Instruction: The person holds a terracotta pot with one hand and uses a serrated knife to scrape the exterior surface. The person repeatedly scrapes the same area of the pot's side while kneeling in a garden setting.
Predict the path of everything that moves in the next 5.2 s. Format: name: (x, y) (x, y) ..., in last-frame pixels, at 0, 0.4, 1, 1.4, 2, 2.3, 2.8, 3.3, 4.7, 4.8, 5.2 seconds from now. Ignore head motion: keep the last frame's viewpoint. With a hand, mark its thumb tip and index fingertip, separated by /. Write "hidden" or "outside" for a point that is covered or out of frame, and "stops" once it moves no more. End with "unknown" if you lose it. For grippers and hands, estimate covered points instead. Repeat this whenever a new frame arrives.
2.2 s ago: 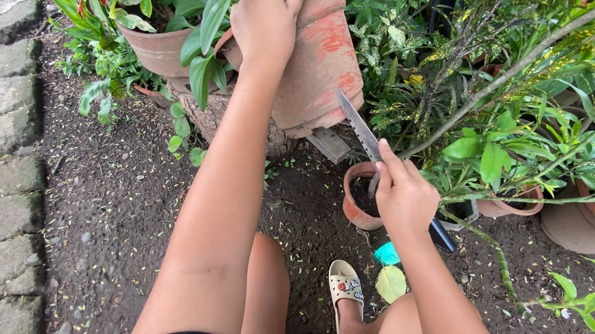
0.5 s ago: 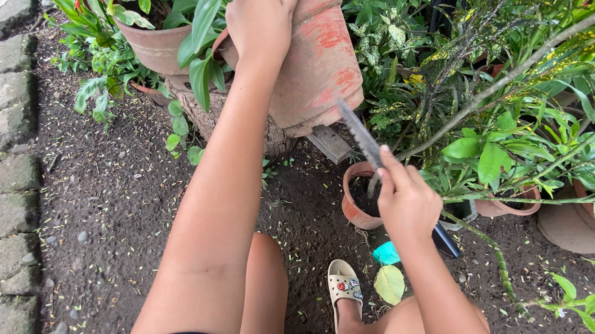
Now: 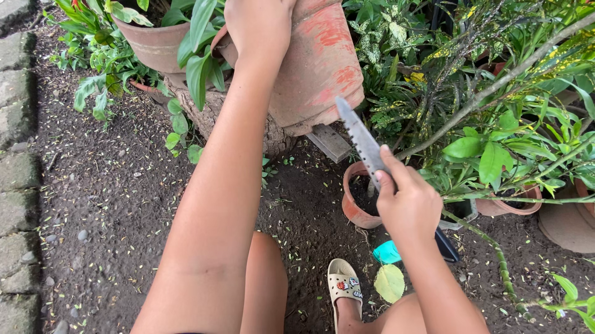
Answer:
serrated knife with black handle: (387, 175) (382, 183) (386, 171) (389, 171) (393, 169) (398, 163) (389, 154) (395, 151) (380, 152) (393, 147) (399, 146)
right hand: (381, 171)/(384, 147) (378, 175)/(378, 152) (377, 166)/(379, 142) (381, 164)/(382, 142) (384, 163)/(386, 140) (387, 154)/(389, 132) (383, 148)/(386, 125) (386, 144)/(389, 121) (373, 144)/(379, 121) (382, 139)/(390, 115) (388, 136)/(395, 113)

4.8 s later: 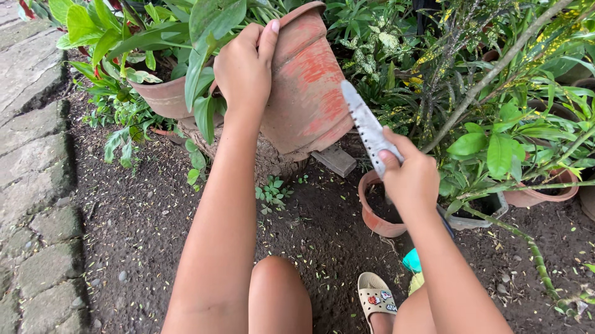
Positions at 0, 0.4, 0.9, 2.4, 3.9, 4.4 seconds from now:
serrated knife with black handle: (391, 161) (397, 158) (381, 162) (373, 173) (371, 169) (388, 162)
right hand: (379, 154)/(383, 129) (384, 150)/(387, 126) (375, 154)/(378, 129) (363, 163)/(367, 139) (368, 164)/(367, 142) (378, 157)/(380, 133)

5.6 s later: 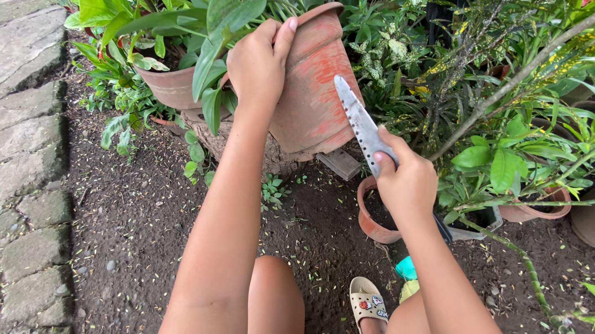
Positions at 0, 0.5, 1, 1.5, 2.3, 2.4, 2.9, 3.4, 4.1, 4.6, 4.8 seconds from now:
weathered terracotta pot with leafy plant: (301, 85) (302, 86) (305, 86) (304, 87) (295, 96) (290, 96) (304, 83) (311, 86) (317, 88) (311, 89) (309, 87)
serrated knife with black handle: (385, 161) (387, 157) (392, 156) (390, 154) (400, 175) (401, 173) (376, 186) (389, 190) (401, 123) (389, 111) (375, 122)
left hand: (293, 20)/(278, 42) (298, 22)/(281, 44) (300, 20)/(281, 45) (299, 21)/(283, 44) (270, 38)/(264, 55) (261, 39)/(255, 58) (276, 22)/(268, 45) (288, 29)/(282, 40) (305, 24)/(299, 47) (300, 23)/(300, 51) (300, 20)/(297, 52)
right hand: (380, 153)/(384, 130) (380, 150)/(385, 125) (382, 149)/(386, 123) (381, 146)/(386, 122) (399, 164)/(406, 148) (399, 167)/(403, 156) (381, 180)/(379, 173) (390, 178)/(386, 178) (391, 108)/(396, 87) (376, 96)/(374, 70) (368, 109)/(362, 84)

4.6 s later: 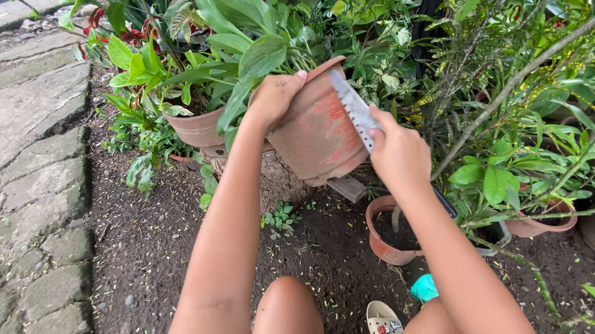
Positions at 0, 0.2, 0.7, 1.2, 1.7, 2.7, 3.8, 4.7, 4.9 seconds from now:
serrated knife with black handle: (384, 142) (372, 152) (376, 144) (372, 141) (381, 132) (370, 139) (375, 121) (385, 109) (387, 116)
left hand: (304, 72)/(304, 93) (304, 69)/(301, 93) (301, 70)/(300, 92) (297, 69)/(298, 91) (297, 69)/(299, 90) (295, 69)/(297, 90) (292, 69)/(289, 93) (286, 72)/(288, 90) (291, 70)/(292, 91)
right hand: (372, 129)/(368, 108) (365, 141)/(359, 119) (364, 134)/(363, 113) (362, 127)/(357, 108) (366, 120)/(361, 100) (353, 130)/(343, 106) (363, 110)/(357, 91) (369, 95)/(380, 101) (374, 97)/(384, 105)

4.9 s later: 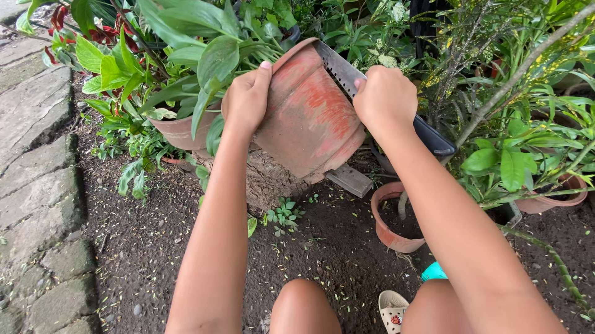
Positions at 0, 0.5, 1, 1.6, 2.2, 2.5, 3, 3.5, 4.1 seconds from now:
weathered terracotta pot with leafy plant: (299, 113) (298, 115) (302, 113) (306, 120) (314, 120) (308, 123) stops
serrated knife with black handle: (375, 101) (367, 125) (379, 119) (388, 158) (391, 159) (381, 157) (375, 157) (387, 153) (381, 152)
left hand: (265, 62)/(270, 84) (273, 59)/(274, 83) (278, 56)/(281, 81) (305, 55)/(298, 80) (313, 68)/(302, 74) (318, 55)/(307, 79) (310, 53)/(296, 75) (312, 60)/(299, 84) (315, 58)/(302, 71)
right hand: (359, 82)/(370, 89) (348, 107)/(359, 117) (363, 108)/(374, 116) (382, 132)/(388, 119) (379, 139)/(389, 110) (374, 138)/(382, 110) (364, 140)/(374, 111) (374, 139)/(384, 112) (370, 143)/(379, 113)

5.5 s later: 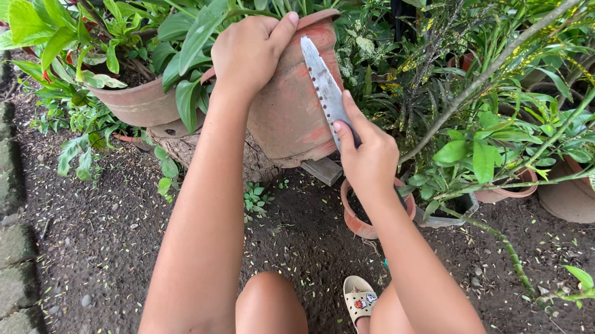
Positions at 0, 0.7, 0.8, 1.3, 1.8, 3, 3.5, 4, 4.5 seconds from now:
serrated knife with black handle: (350, 135) (374, 129) (381, 131) (372, 132) (367, 129) (365, 130) (364, 130) (362, 138) (356, 138)
left hand: (294, 17)/(278, 48) (288, 16)/(274, 47) (289, 16)/(272, 48) (284, 14)/(268, 47) (286, 14)/(272, 44) (280, 16)/(267, 47) stops
right hand: (340, 123)/(351, 92) (361, 121)/(372, 94) (365, 118)/(378, 98) (358, 123)/(372, 115) (353, 119)/(367, 112) (353, 118)/(365, 111) (352, 119)/(365, 112) (348, 128)/(362, 120) (343, 130)/(356, 125)

